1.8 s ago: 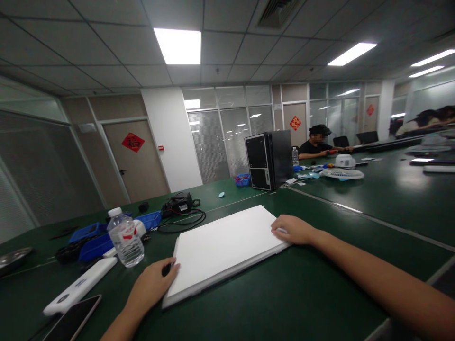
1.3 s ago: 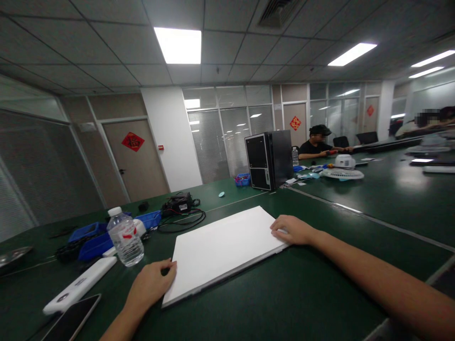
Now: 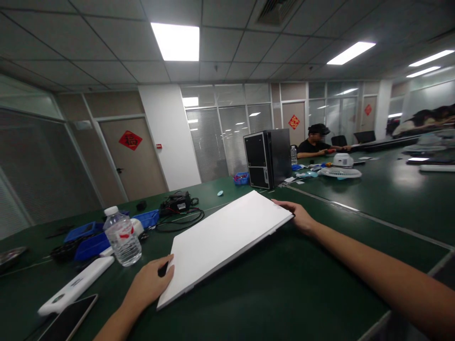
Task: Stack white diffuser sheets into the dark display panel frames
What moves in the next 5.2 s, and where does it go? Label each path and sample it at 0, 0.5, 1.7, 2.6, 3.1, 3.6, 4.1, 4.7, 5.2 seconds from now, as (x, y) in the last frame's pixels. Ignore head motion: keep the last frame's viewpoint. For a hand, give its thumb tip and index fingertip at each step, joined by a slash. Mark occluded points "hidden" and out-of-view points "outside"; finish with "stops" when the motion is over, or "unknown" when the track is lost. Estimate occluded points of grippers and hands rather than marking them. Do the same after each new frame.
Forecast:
dark display panel frame: (229, 258) (224, 242) (302, 202) (299, 217) (220, 257) (226, 255) (228, 256) (185, 254) hidden
opaque white sheet: (225, 239) (222, 229) hidden (342, 205) (342, 205) (342, 209) (279, 215) (229, 252) (222, 248)
left hand: (172, 265)/(172, 256) (162, 260)/(167, 249) (169, 265)/(167, 254) (169, 264)/(166, 255) (175, 268)/(178, 256) (174, 264)/(175, 258) stops
right hand: (278, 216)/(273, 204) (279, 214)/(277, 208) (321, 206)/(314, 201) (328, 229)/(305, 219) (274, 246)/(262, 242) (312, 206)/(311, 203) (274, 227)/(271, 227) (265, 235)/(264, 236) (269, 264)/(254, 245)

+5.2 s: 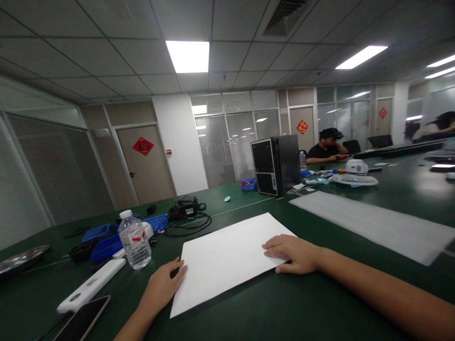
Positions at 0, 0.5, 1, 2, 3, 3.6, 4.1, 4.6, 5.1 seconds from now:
translucent diffuser sheet: (366, 221) (366, 221) (366, 222) (269, 236) (239, 255) (239, 256) (238, 256) (219, 264) (202, 273)
translucent diffuser sheet: hidden hidden hidden (368, 220) (368, 220) (368, 220) (357, 222) (280, 230) (260, 238)
right hand: (280, 275)/(264, 255) (280, 236)/(278, 230) (325, 219)/(330, 218) (283, 240)/(280, 236) (282, 270)/(264, 249) (286, 232)/(280, 221) (315, 222)/(320, 220) (287, 242)/(281, 242) (286, 235)/(284, 234)

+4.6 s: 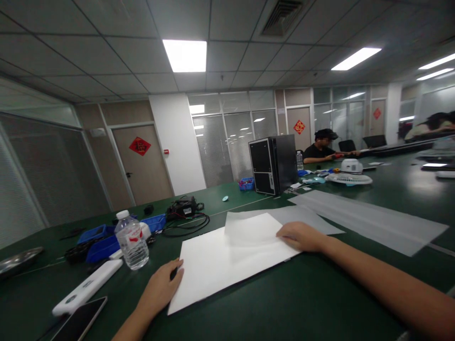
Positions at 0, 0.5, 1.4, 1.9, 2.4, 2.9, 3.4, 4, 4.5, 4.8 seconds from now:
translucent diffuser sheet: (217, 262) (200, 271) hidden hidden hidden hidden hidden hidden hidden hidden
translucent diffuser sheet: (277, 228) (257, 236) (235, 250) (234, 253) (235, 255) (235, 255) (234, 256) (235, 255) (205, 271) hidden
translucent diffuser sheet: (366, 219) (366, 219) (366, 219) (366, 219) (366, 219) (366, 219) (347, 220) (318, 217) (265, 237) (250, 245)
right hand: (284, 239)/(278, 240) (283, 233)/(281, 233) (280, 245)/(274, 241) (281, 248)/(278, 247) (282, 249)/(278, 249) (293, 223)/(290, 214) (313, 221)/(316, 218) (302, 215)/(295, 210) (283, 234)/(277, 229) (287, 231)/(284, 229)

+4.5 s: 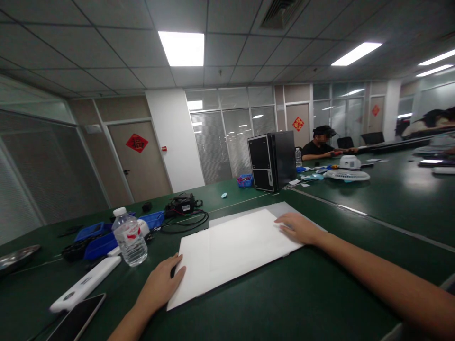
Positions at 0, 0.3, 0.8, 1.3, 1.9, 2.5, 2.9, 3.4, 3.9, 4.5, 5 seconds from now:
dark display panel frame: hidden hidden hidden hidden hidden (239, 257) (238, 249) (234, 241) (239, 247) (324, 212) (306, 224)
translucent diffuser sheet: (263, 232) (249, 239) (229, 256) (231, 253) (232, 252) (234, 240) (233, 237) (232, 232) (236, 236) hidden hidden
left hand: (183, 267)/(181, 257) (182, 267)/(181, 257) (183, 266)/(181, 256) (182, 266)/(180, 256) (183, 266)/(180, 256) (183, 265)/(181, 255) (171, 265)/(179, 253) (172, 261)/(178, 249) (178, 266)/(183, 253) (170, 257)/(168, 251) (172, 258)/(170, 255)
right hand: (281, 229)/(275, 225) (285, 227)/(282, 225) (277, 243)/(268, 237) (278, 247)/(268, 237) (280, 227)/(278, 222) (285, 218)/(279, 206) (288, 213)/(284, 213) (295, 215)/(291, 202) (276, 233)/(263, 230) (347, 212)/(340, 204) unknown

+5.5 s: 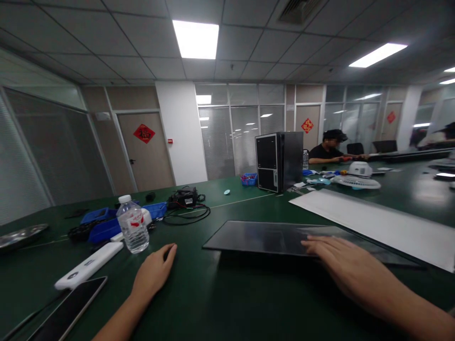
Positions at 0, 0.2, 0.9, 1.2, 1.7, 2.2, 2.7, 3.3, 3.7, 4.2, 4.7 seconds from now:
dark display panel frame: (295, 240) (256, 254) (241, 251) (238, 251) (232, 248) stops
translucent diffuser sheet: hidden hidden hidden hidden hidden (373, 224) (373, 224) (373, 224) (373, 224) (363, 227) (301, 223)
translucent diffuser sheet: (373, 223) (373, 223) (367, 223) (355, 220) (350, 219) (285, 223) (272, 230) (236, 248) (236, 248) (237, 249) (230, 251)
left hand: (176, 245)/(175, 246) (178, 250)/(180, 244) (189, 259)/(191, 249) (187, 259)/(189, 249) (184, 260)/(186, 249) (183, 260)/(185, 251) (184, 260)/(186, 251) (186, 260)/(188, 249) (183, 260)/(182, 247) stops
right hand: (324, 261)/(304, 250) (299, 278)/(281, 271) (314, 214)/(322, 211) (315, 216)/(318, 214) (314, 215)/(318, 213) (281, 229)/(277, 220) (293, 223)/(296, 215) (271, 236)/(270, 228) (297, 219)/(298, 209) (313, 218)/(317, 214) (289, 229)/(286, 228)

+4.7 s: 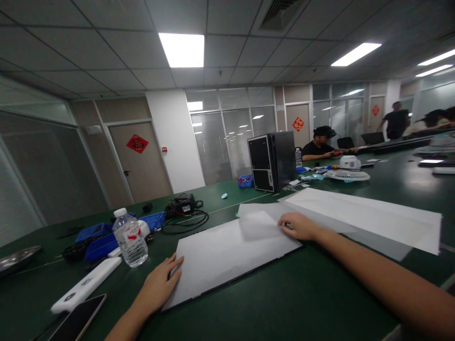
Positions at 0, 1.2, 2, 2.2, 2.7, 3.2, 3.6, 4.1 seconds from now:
translucent diffuser sheet: (355, 220) (355, 220) (355, 220) (355, 220) (344, 219) (269, 230) (265, 235) (230, 251)
translucent diffuser sheet: (291, 221) (248, 242) (230, 252) (231, 253) (230, 253) (208, 262) (202, 265) hidden
translucent diffuser sheet: (224, 255) (189, 270) hidden hidden hidden hidden hidden hidden
right hand: (283, 228)/(281, 227) (281, 221)/(283, 220) (277, 227)/(274, 224) (297, 215)/(296, 207) (304, 214)/(310, 213) (276, 242)/(271, 236) (290, 218)/(294, 218) (277, 227)/(277, 227)

